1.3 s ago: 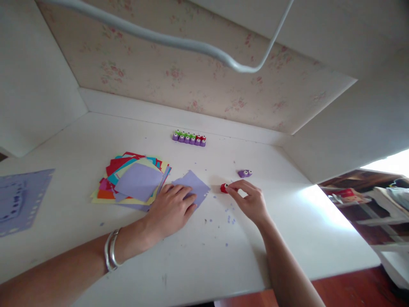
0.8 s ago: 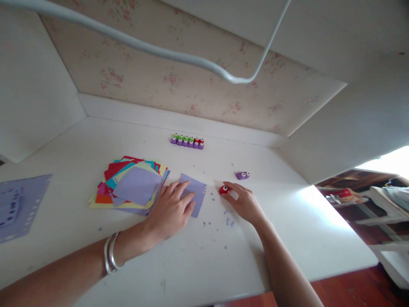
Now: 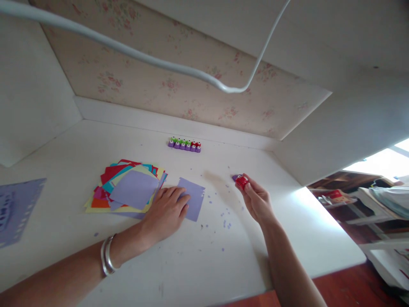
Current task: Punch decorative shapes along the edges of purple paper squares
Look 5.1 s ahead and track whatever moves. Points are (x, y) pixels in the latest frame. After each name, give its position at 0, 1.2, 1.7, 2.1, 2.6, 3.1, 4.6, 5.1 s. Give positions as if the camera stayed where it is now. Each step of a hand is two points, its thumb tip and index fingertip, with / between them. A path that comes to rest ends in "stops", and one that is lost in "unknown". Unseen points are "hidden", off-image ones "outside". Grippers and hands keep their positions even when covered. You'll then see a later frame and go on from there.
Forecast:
red craft punch: (242, 182) (197, 198) (197, 198) (197, 199) (196, 197) (201, 208) (214, 213) (215, 214)
left hand: (187, 205)/(190, 200) (197, 198)/(200, 196) (197, 198)/(199, 193) (195, 200)/(200, 193) (201, 205)/(199, 196) (202, 215)/(202, 206) (200, 221)/(201, 213) (199, 221)/(201, 212)
right hand: (246, 183)/(244, 176) (203, 199)/(195, 195) (201, 199)/(193, 195) (202, 202)/(194, 193) (202, 205)/(199, 194) (204, 211)/(199, 207) (219, 212)/(218, 213) (220, 212)/(218, 212)

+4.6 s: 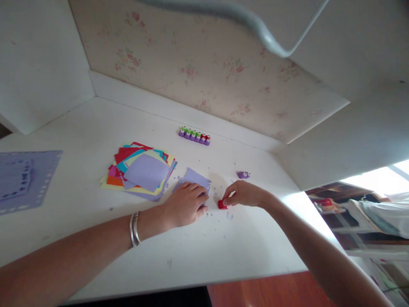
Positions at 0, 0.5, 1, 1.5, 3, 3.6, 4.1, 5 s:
red craft punch: (222, 204) (223, 205) (226, 203) (261, 183) (252, 176) stops
purple craft punch: (207, 142) (207, 142) (207, 142) (207, 142) (207, 142) (207, 142) (207, 142) (216, 177)
left hand: (208, 209)/(209, 202) (207, 209)/(209, 202) (208, 208)/(209, 202) (208, 207)/(208, 202) (207, 208)/(208, 201) (197, 196)/(202, 191) (203, 206)/(201, 190) (203, 200)/(204, 193)
right hand: (226, 203)/(225, 204) (226, 203)/(224, 203) (227, 207)/(222, 205) (267, 188)/(262, 180) (249, 178)/(243, 172) (251, 170)/(243, 163) (210, 149)/(204, 142) (217, 179)/(216, 173)

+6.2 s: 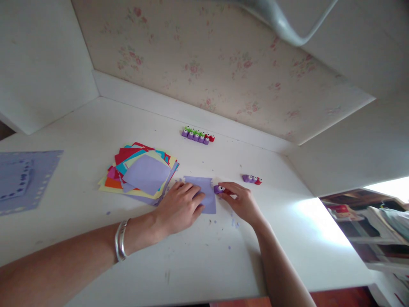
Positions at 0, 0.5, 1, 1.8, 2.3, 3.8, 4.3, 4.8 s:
right hand: (223, 194)/(218, 186) (222, 193)/(217, 185) (223, 192)/(216, 186) (222, 191)/(215, 185) (221, 192)/(214, 185) (226, 190)/(224, 180) (216, 188)/(214, 187) (214, 189)/(220, 191)

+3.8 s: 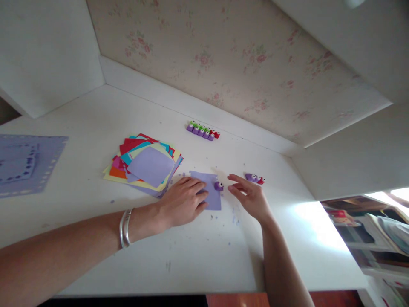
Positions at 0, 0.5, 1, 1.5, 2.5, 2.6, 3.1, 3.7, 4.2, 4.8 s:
purple craft punch: (219, 186) (219, 186) (218, 186) (218, 186) (219, 186) (219, 185) (227, 191) (240, 194) (248, 175) (248, 175)
right hand: (230, 187)/(228, 177) (220, 184)/(217, 184) (218, 185)/(224, 188) (216, 185)/(231, 193) (217, 186)/(229, 193) (219, 186)/(230, 194) (229, 191)/(237, 199) (241, 195)/(239, 191) (252, 176)/(246, 170) (236, 158)/(231, 155)

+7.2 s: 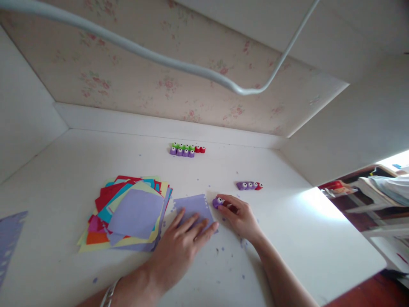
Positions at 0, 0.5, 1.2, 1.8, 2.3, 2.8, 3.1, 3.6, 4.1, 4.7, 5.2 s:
purple craft punch: (217, 203) (216, 204) (214, 206) (211, 207) (210, 208) (208, 209) (209, 208) (210, 208) (215, 211) (222, 201) (235, 187)
left hand: (198, 236)/(217, 229) (195, 232)/(210, 227) (195, 232)/(210, 225) (200, 235)/(210, 225) (200, 236)/(210, 227) (201, 234)/(210, 226) (201, 235)/(210, 226) (199, 235)/(210, 226) (199, 235)/(208, 226) (200, 235)/(207, 223) (201, 235)/(206, 223)
right hand: (220, 206)/(217, 197) (219, 208)/(215, 200) (218, 211)/(213, 202) (217, 214)/(213, 200) (219, 200)/(221, 205) (211, 206)/(221, 209) (211, 207)/(220, 211) (212, 206)/(220, 211) (219, 211)/(215, 209) (225, 202)/(220, 198) (243, 190)/(234, 188)

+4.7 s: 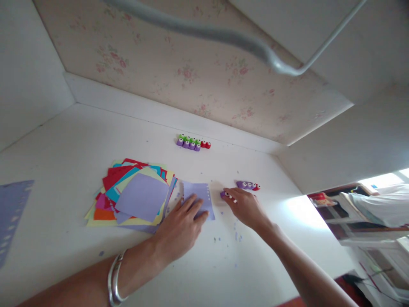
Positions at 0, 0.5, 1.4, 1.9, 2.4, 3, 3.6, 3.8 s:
purple craft punch: (224, 195) (236, 185) stops
purple craft punch: (197, 148) (197, 148) (201, 154) (218, 194) (218, 195) stops
left hand: (201, 223)/(209, 214) (203, 224)/(208, 214) (199, 223)/(208, 212) (196, 221)/(210, 214) stops
right hand: (226, 197)/(222, 193) (243, 188)/(235, 185) (202, 154)/(197, 151) (223, 197)/(219, 189) (220, 198)/(219, 192) (220, 199)/(218, 192) stops

